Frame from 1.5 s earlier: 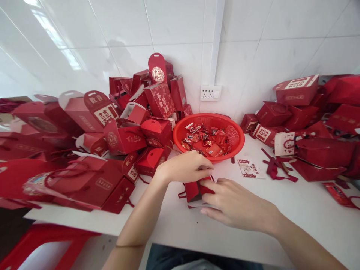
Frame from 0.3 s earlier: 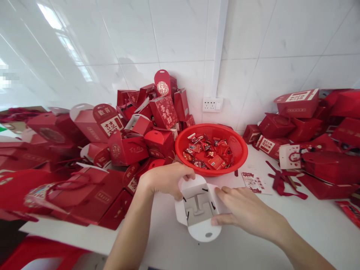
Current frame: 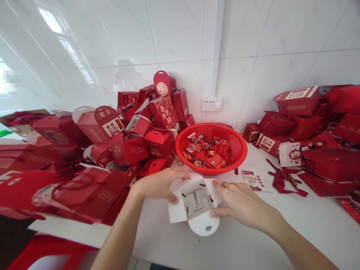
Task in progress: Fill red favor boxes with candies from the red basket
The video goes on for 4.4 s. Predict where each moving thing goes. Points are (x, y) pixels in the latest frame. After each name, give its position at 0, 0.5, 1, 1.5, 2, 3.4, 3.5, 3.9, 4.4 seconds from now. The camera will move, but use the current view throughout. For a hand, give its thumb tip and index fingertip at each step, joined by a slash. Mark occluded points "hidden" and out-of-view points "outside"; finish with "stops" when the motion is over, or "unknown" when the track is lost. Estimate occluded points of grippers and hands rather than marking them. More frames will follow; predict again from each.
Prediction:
small red favor box with cord handles: (197, 204) (205, 197) stops
red-orange snack packet with wrapped candies: (215, 160) (215, 160) (215, 160) (215, 150) (215, 141) (228, 139) stops
left hand: (177, 201)/(193, 181) (187, 197)/(190, 180) (208, 163)/(210, 163) (212, 157)/(216, 152) (211, 134)/(214, 139) (208, 151)/(208, 151) (208, 149)/(208, 149) (208, 146)/(208, 147) (203, 148)/(207, 145)
right hand: (212, 213)/(216, 195) (226, 194)/(224, 184) (226, 141)/(224, 141) (223, 138)/(222, 138) (221, 139)/(222, 135) (233, 128)/(237, 132) (233, 128)/(236, 133) (229, 133)/(233, 132) (229, 135)/(234, 133)

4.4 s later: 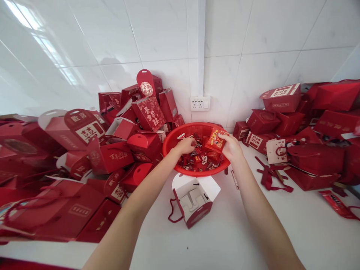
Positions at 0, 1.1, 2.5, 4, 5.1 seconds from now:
red-orange snack packet with wrapped candies: (216, 140) (217, 140) (217, 139) (216, 137) (226, 134)
left hand: (192, 149)/(197, 146) (189, 170)/(193, 167) (200, 144)/(200, 139) (211, 142)/(202, 144) (209, 151)/(208, 148)
right hand: (217, 135)/(222, 133) (218, 134)/(223, 133) (216, 131)/(221, 133) (208, 139)/(209, 135) (223, 129)/(225, 128)

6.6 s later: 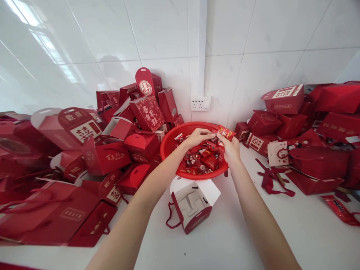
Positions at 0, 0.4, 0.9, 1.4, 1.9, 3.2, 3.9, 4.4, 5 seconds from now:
red-orange snack packet with wrapped candies: (224, 136) (218, 135) (221, 137) (220, 137) (220, 137) (220, 137) (220, 137) (219, 136) (207, 147)
left hand: (217, 134)/(215, 138) (213, 134)/(209, 138) (196, 150)/(198, 150) (202, 153)/(206, 152) (207, 158)/(209, 160) (199, 148)/(194, 149) (188, 159)/(194, 154) (193, 137)/(192, 141) (194, 185)/(198, 181)
right hand: (216, 132)/(219, 131) (212, 134)/(214, 132) (216, 131)/(218, 131) (216, 131)/(219, 131) (216, 131)/(219, 131) (215, 132)/(218, 131) (215, 133)/(216, 132) (213, 132)/(214, 129) (199, 156)/(195, 145)

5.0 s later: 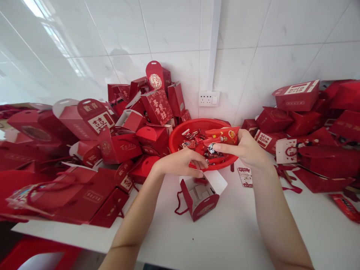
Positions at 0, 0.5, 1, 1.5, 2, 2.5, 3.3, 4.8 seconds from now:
small red favor box with cord handles: (201, 197) (200, 201) (199, 200) (198, 200) (197, 200) (198, 200) (197, 205) (192, 197)
red-orange snack packet with wrapped candies: (220, 139) (200, 164) (194, 164) (195, 194) (194, 200) (193, 201) hidden hidden
left hand: (204, 175)/(208, 172) (181, 192)/(189, 178) (179, 190)/(187, 174) (177, 189)/(185, 175) (176, 190)/(186, 175) (181, 193)/(189, 175) (194, 191)/(194, 164) (187, 190)/(189, 181)
right hand: (212, 147)/(208, 137) (194, 182)/(193, 171) (196, 171)/(195, 167) (195, 189)/(193, 189) (199, 200)/(197, 204) (210, 221)/(201, 176) (212, 227)/(205, 197) (229, 195)/(227, 197)

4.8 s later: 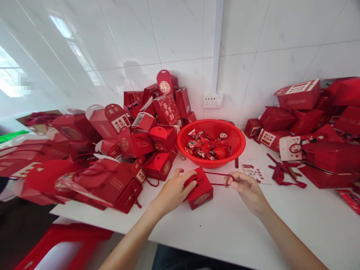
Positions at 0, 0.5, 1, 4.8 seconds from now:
small red favor box with cord handles: (198, 188) (197, 189) (211, 193) hidden
left hand: (194, 181)/(195, 174) (192, 183)/(198, 175) (221, 194)/(229, 179) (127, 87)/(123, 87)
right hand: (231, 181)/(230, 185) (226, 192)/(218, 172) (217, 211)/(212, 182) (212, 207)/(208, 201)

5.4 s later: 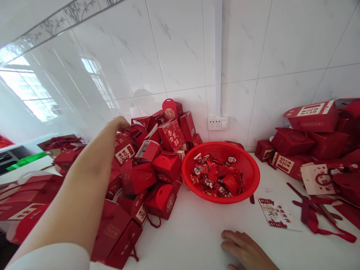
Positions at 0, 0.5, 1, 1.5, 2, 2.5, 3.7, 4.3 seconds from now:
red favor box with cream double-happiness label: (312, 117) (312, 117) (312, 117) (312, 117) (312, 117) (312, 117) hidden (306, 178)
left hand: (135, 124)/(131, 125) (141, 118)/(127, 123) (139, 118)/(129, 123) (217, 133)/(221, 133) (234, 198)/(239, 203) (233, 199)/(237, 200) (231, 199)/(237, 201) (235, 193)/(237, 180)
right hand: (235, 266)/(223, 256) (234, 268)/(224, 262) (231, 264)/(228, 262) (230, 261)/(222, 248) (240, 243)/(234, 239) (340, 204)/(332, 197) unknown

